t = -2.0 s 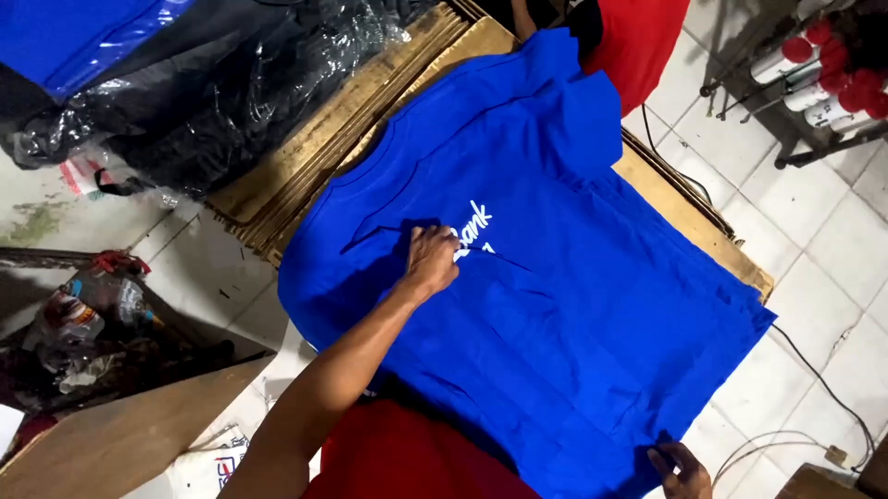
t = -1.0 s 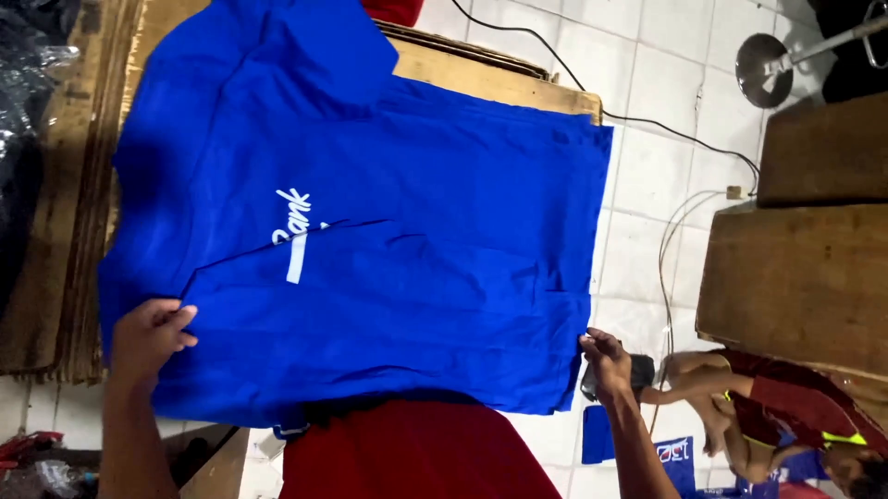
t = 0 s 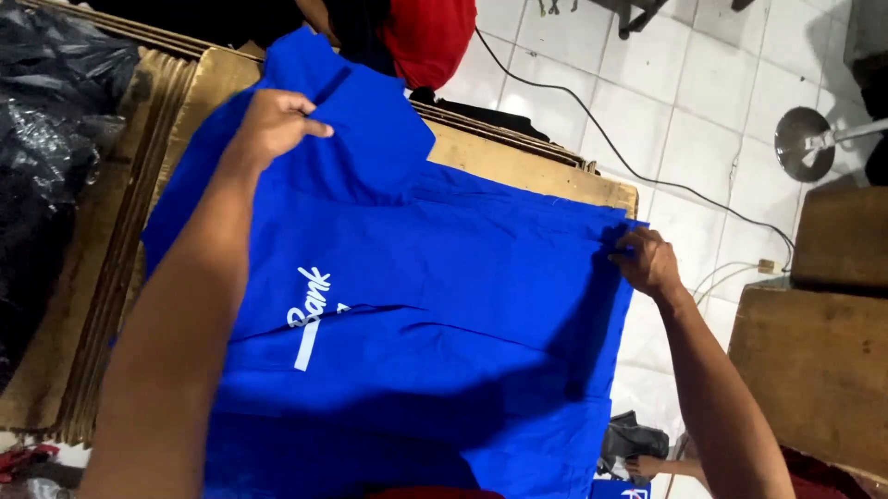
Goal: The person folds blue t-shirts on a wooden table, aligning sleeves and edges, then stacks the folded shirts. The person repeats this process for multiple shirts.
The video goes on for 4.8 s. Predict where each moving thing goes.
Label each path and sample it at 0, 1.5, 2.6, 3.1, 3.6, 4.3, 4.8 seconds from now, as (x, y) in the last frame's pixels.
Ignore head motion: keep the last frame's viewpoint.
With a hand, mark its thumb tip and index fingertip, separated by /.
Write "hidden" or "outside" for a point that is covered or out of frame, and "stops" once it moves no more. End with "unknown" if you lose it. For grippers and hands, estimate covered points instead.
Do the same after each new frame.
blue printed t-shirt: (409, 298) (397, 339) (320, 352) (348, 355) (350, 395) (311, 403) (284, 407)
left hand: (333, 135)/(322, 124) (223, 337)/(220, 307) (250, 372)/(234, 342) (187, 370)/(185, 358) (248, 377)/(215, 342) (194, 405)/(192, 367) (156, 423)/(156, 389)
right hand: (612, 256)/(618, 246) (583, 391)/(585, 371) (383, 232)/(364, 235) (325, 297)/(328, 289) (327, 379)/(317, 369) (284, 276)/(272, 258) (202, 452)/(200, 459)

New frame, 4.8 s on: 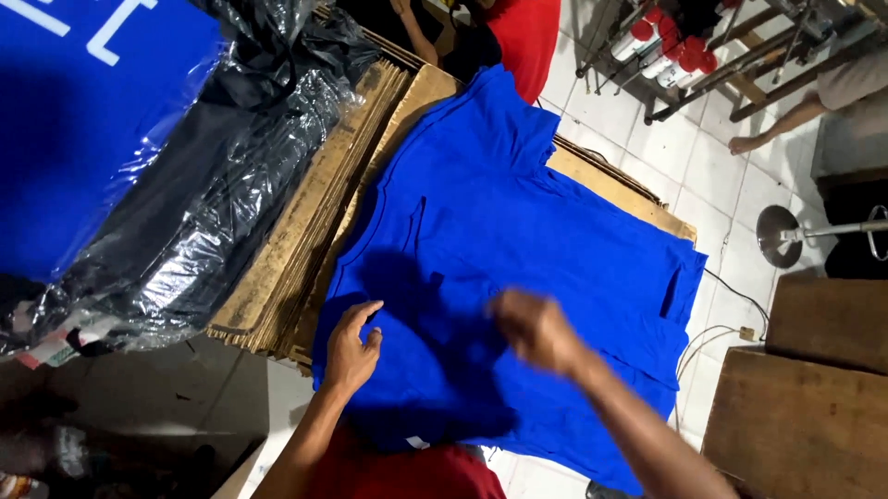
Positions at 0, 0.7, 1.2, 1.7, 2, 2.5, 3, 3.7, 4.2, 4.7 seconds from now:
blue printed t-shirt: (513, 319) (539, 302) (540, 300) (547, 304) (534, 300) (568, 300) (568, 292) (558, 293) (561, 286) (548, 288)
left hand: (375, 330)/(382, 301) (441, 278)/(431, 276) (473, 289)/(462, 259) (535, 333)/(516, 289) (539, 325)/(556, 310) (619, 341)/(615, 313) (702, 377)/(683, 335) (687, 341)/(685, 334) (664, 322)/(671, 313) (663, 320)/(679, 326)
right hand: (497, 325)/(496, 329) (488, 312)/(499, 300) (502, 210)/(520, 198) (539, 277)/(553, 260) (660, 395)/(671, 371) (663, 397)/(684, 386) (648, 411)/(658, 400) (658, 421)/(666, 423) (646, 420)/(660, 419) (612, 413)/(632, 386)

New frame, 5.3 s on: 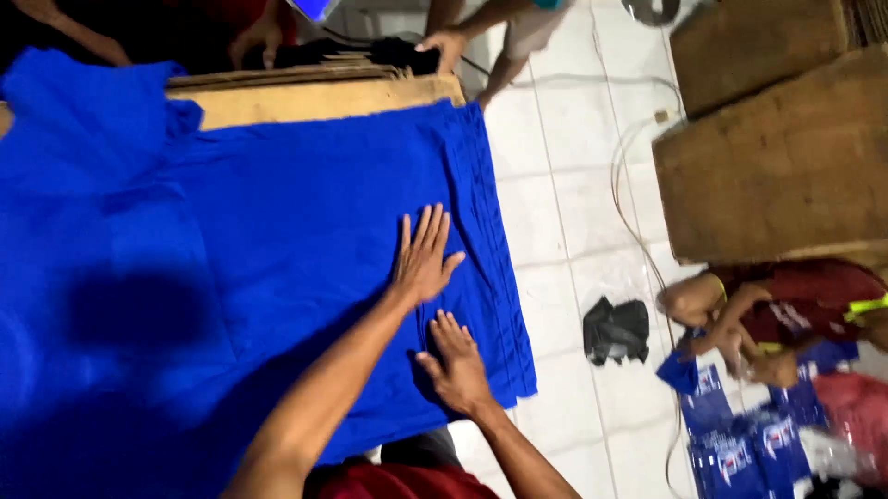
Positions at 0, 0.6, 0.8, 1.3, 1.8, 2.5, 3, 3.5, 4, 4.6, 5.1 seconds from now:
blue printed t-shirt: (236, 291) (286, 317) (249, 326) (144, 391) (124, 383) outside (200, 356) (211, 358) (192, 351) (198, 325) (151, 327)
left hand: (462, 253)/(448, 214) (466, 351)/(475, 329) (435, 367)/(416, 368) (88, 452)/(69, 457) (62, 462)/(59, 461) outside (214, 446)/(196, 444) (261, 323)/(232, 322) (152, 342)/(138, 349) (86, 310)/(63, 306) (133, 273)/(85, 261)
right hand: (420, 356)/(431, 321) (441, 220)/(447, 205) (443, 224)/(422, 214) (43, 289)/(35, 285) (54, 289)/(49, 281) outside (337, 315)/(340, 293) (336, 327)/(345, 307) (319, 259)/(324, 249) (197, 201)/(208, 188) (150, 266)/(122, 237)

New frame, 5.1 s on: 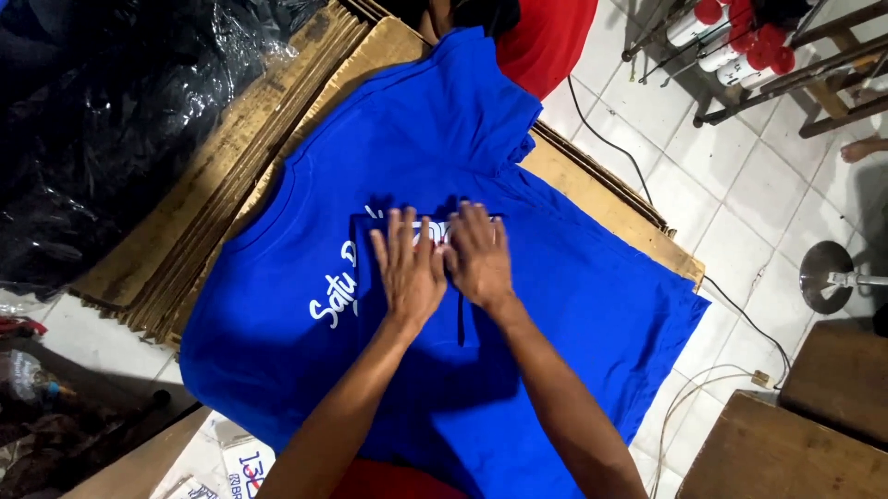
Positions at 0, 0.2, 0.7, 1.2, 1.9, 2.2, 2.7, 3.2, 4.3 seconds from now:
blue printed t-shirt: (433, 305) (434, 305) (435, 312) (438, 310) (443, 316) (434, 309) (438, 315) (435, 308) outside
left hand: (440, 247)/(428, 218) (435, 257)/(398, 219) (366, 219)/(358, 225) (349, 224)/(350, 221) (425, 244)/(402, 219) (470, 322)/(467, 292) (464, 328)/(444, 290) (386, 338)/(365, 327) outside
right hand: (444, 245)/(451, 214) (437, 247)/(445, 214) (495, 225)/(502, 229) (510, 218)/(519, 214) (509, 236)/(521, 214) (562, 287)/(578, 272) (463, 314)/(483, 279) (488, 317)/(501, 297) outside

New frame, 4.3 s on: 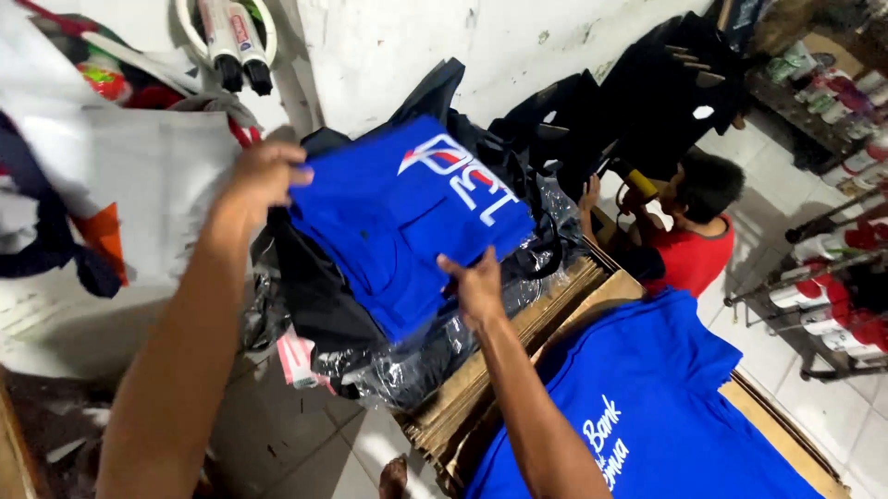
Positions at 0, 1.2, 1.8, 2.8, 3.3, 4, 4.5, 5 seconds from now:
blue printed t-shirt: (666, 423) outside outside outside outside outside outside outside
left hand: (309, 175)/(306, 156) (483, 471)/(467, 467) (458, 483)/(448, 490) (477, 490)/outside (614, 408)/(585, 367) (604, 336)/(598, 335) (655, 387)/(647, 353) (618, 430)/(608, 389)
right hand: (438, 257)/(490, 245) outside outside outside outside outside outside outside

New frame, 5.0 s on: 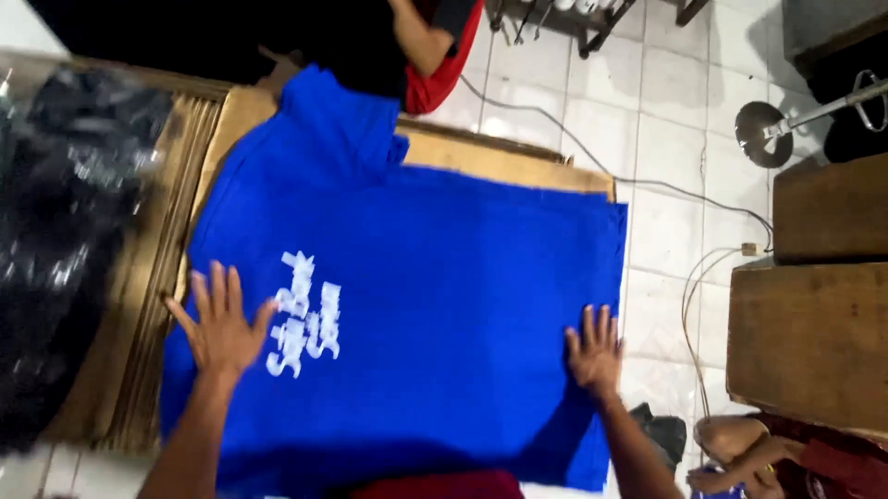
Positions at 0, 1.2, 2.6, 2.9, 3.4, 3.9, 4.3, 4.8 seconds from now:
blue printed t-shirt: (402, 326) (399, 347) (396, 332) (393, 328) (393, 329) (382, 317) (402, 305) (385, 292)
left hand: (269, 301)/(231, 268) outside (186, 368)/(186, 347) (167, 388)/(169, 369) (153, 380)/(151, 367) (124, 413)/(109, 403) (178, 373)/(167, 369) (276, 363)/(231, 334)
right hand: (566, 333)/(587, 308) outside/(607, 488) (592, 415)/(598, 390) (593, 413)/(600, 388) (591, 414)/(602, 390) (396, 353)/(392, 330) (350, 273)/(364, 259) (326, 301)/(323, 266)

